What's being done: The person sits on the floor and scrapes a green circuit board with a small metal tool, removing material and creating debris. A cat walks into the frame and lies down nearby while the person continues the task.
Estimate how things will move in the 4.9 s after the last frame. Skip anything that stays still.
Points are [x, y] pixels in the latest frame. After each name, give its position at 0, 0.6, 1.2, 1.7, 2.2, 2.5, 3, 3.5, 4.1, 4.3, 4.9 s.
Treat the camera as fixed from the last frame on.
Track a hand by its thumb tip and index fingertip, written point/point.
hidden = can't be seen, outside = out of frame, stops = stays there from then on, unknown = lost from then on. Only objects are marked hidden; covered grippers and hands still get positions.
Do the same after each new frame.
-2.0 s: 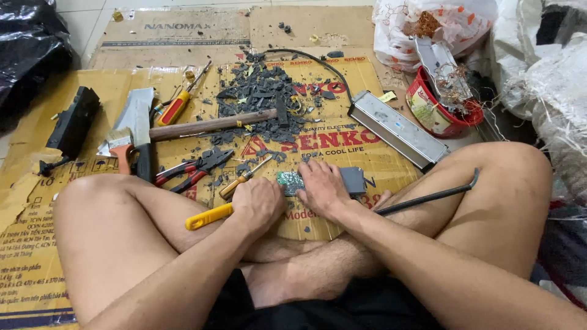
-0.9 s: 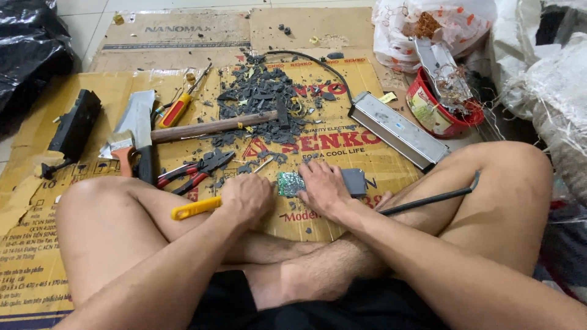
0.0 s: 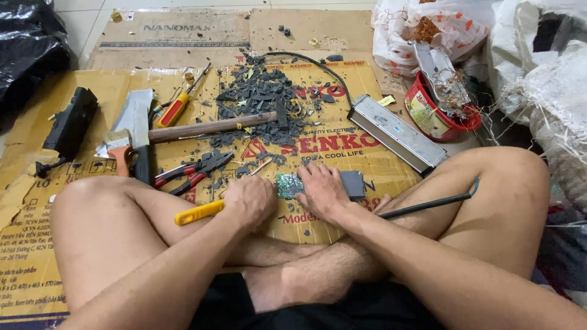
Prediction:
green circuit board with grey coating and cable: [319, 185] [319, 183] [314, 183] [305, 186] [304, 183] [303, 186] [303, 189] [301, 190] [296, 190] [297, 189] [299, 183]
yellow-handled knife: [223, 205] [227, 209] [225, 213] [214, 196] [217, 176] stops
small wooden-handled screwdriver: [249, 174] [249, 174] [249, 174] [249, 174] [263, 185] [271, 191] [284, 201] hidden hidden hidden hidden
left hand: [264, 188]/[260, 197] [279, 200]/[269, 202] [267, 195]/[266, 196] [258, 186]/[258, 190] [248, 190]/[240, 178] [271, 197]/[265, 198] [276, 215]/[284, 209] [284, 216]/[288, 208] [281, 212]/[280, 212] [282, 215]/[281, 211] [282, 199]/[287, 200]
right hand: [299, 196]/[302, 178] [302, 194]/[301, 175] [313, 196]/[312, 172] [295, 197]/[308, 178] [296, 193]/[313, 176] [296, 196]/[308, 176] [298, 200]/[307, 178] [300, 202]/[306, 178] [297, 202]/[300, 178] [297, 204]/[303, 179] [299, 198]/[303, 171]

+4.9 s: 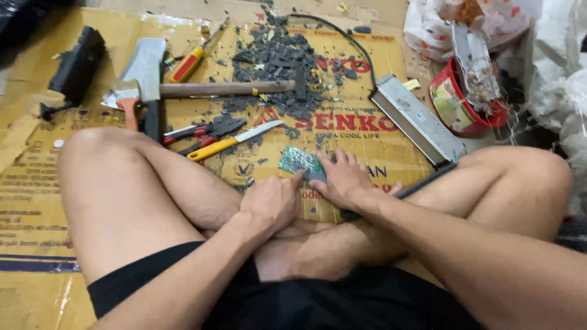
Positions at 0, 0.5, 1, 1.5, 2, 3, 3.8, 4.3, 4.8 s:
green circuit board with grey coating and cable: [313, 167] [317, 178] [317, 180] [315, 177] [316, 174] [317, 174] [320, 169] stops
left hand: [296, 180]/[300, 182] [300, 196]/[304, 187] [296, 198]/[302, 189] [293, 205]/[298, 187] [291, 197]/[300, 199] [295, 198]/[298, 204] [299, 195]/[303, 181] [300, 188]/[305, 186] [307, 178]/[309, 173]
right hand: [311, 182]/[318, 156] [315, 193]/[323, 169] [315, 193]/[315, 164] [312, 189]/[315, 164] [313, 184]/[317, 162] [314, 184]/[318, 161] [316, 180]/[324, 159] stops

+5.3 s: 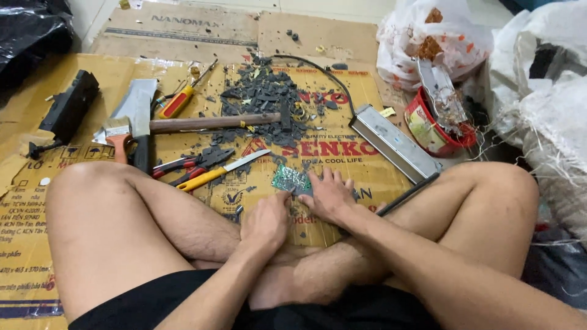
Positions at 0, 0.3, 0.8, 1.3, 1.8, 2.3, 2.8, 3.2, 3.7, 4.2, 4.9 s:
green circuit board with grey coating and cable: [305, 184] [305, 180] [304, 179] [318, 188] [318, 189] [319, 187] [320, 186] stops
left hand: [284, 202]/[291, 202] [282, 202]/[291, 198] [285, 192]/[289, 189] [281, 208]/[285, 206] [281, 217]/[294, 218] [288, 215]/[299, 211] [297, 206]/[304, 206] [292, 219]/[298, 201] [286, 216]/[298, 203] [290, 214]/[298, 202] [293, 209]/[302, 199]
right hand: [300, 195]/[308, 174] [300, 193]/[310, 173] [299, 192]/[309, 172] [301, 200]/[307, 178] [310, 202]/[307, 178] [311, 201]/[310, 178] [310, 199]/[313, 179] stops

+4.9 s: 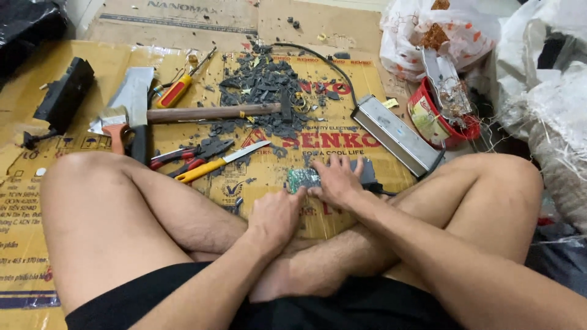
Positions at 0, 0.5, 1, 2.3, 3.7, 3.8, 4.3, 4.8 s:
green circuit board with grey coating and cable: [321, 176] [328, 167] [316, 172] [312, 176] [315, 180] [315, 181] [300, 173] [302, 188]
small wooden-handled screwdriver: hidden [277, 173] [274, 185] hidden hidden [269, 175] [281, 181] [287, 189]
left hand: [293, 202]/[302, 192] [278, 181]/[280, 180] [273, 191]/[271, 192] [289, 200]/[301, 191] [269, 187]/[274, 184] [265, 182]/[267, 180] [276, 189]/[280, 183] [281, 198]/[281, 195]
right hand: [310, 189]/[314, 167] [335, 191]/[341, 163] [335, 178]/[329, 164] [311, 183]/[316, 164] [328, 201]/[317, 169] [339, 188]/[320, 167] [315, 163]/[324, 164] [303, 202]/[313, 192]

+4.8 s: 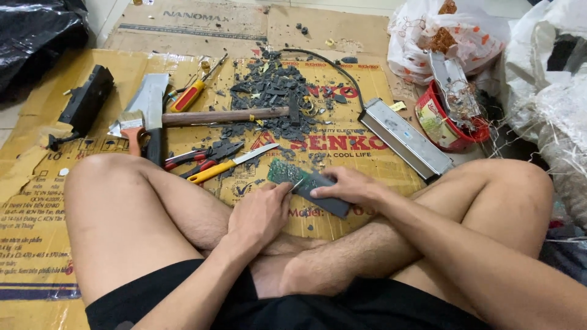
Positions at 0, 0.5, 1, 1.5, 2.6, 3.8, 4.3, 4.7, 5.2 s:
left hand: [288, 196]/[288, 194] [289, 198]/[297, 196] [292, 196]/[302, 194] [301, 193]/[307, 191] [312, 182]/[315, 178] [307, 198]/[312, 193] [309, 194]/[312, 193] [301, 183]/[305, 183] [296, 195]/[302, 187]
right hand: [310, 201]/[320, 192] [316, 203]/[321, 177] [321, 205]/[317, 177] [323, 203]/[320, 174] [323, 198]/[314, 170] [318, 194]/[321, 177] [317, 192]/[323, 180] [311, 197]/[317, 176] [306, 192]/[315, 174]

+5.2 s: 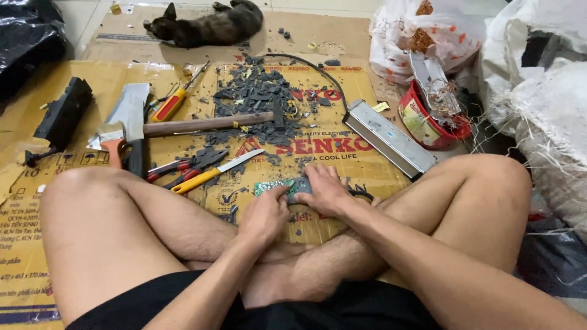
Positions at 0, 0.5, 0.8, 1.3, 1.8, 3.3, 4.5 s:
left hand: [283, 199]/[289, 191] [296, 193]/[294, 187] [286, 182]/[285, 180] [284, 210]/[288, 204] [288, 218]/[296, 214] [287, 210]/[293, 203] [293, 213]/[295, 198]
right hand: [295, 195]/[303, 177] [299, 192]/[306, 177] [299, 199]/[292, 179] [303, 198]/[315, 179] [301, 207]/[311, 183] [297, 201]/[315, 181] [303, 200]/[317, 182]

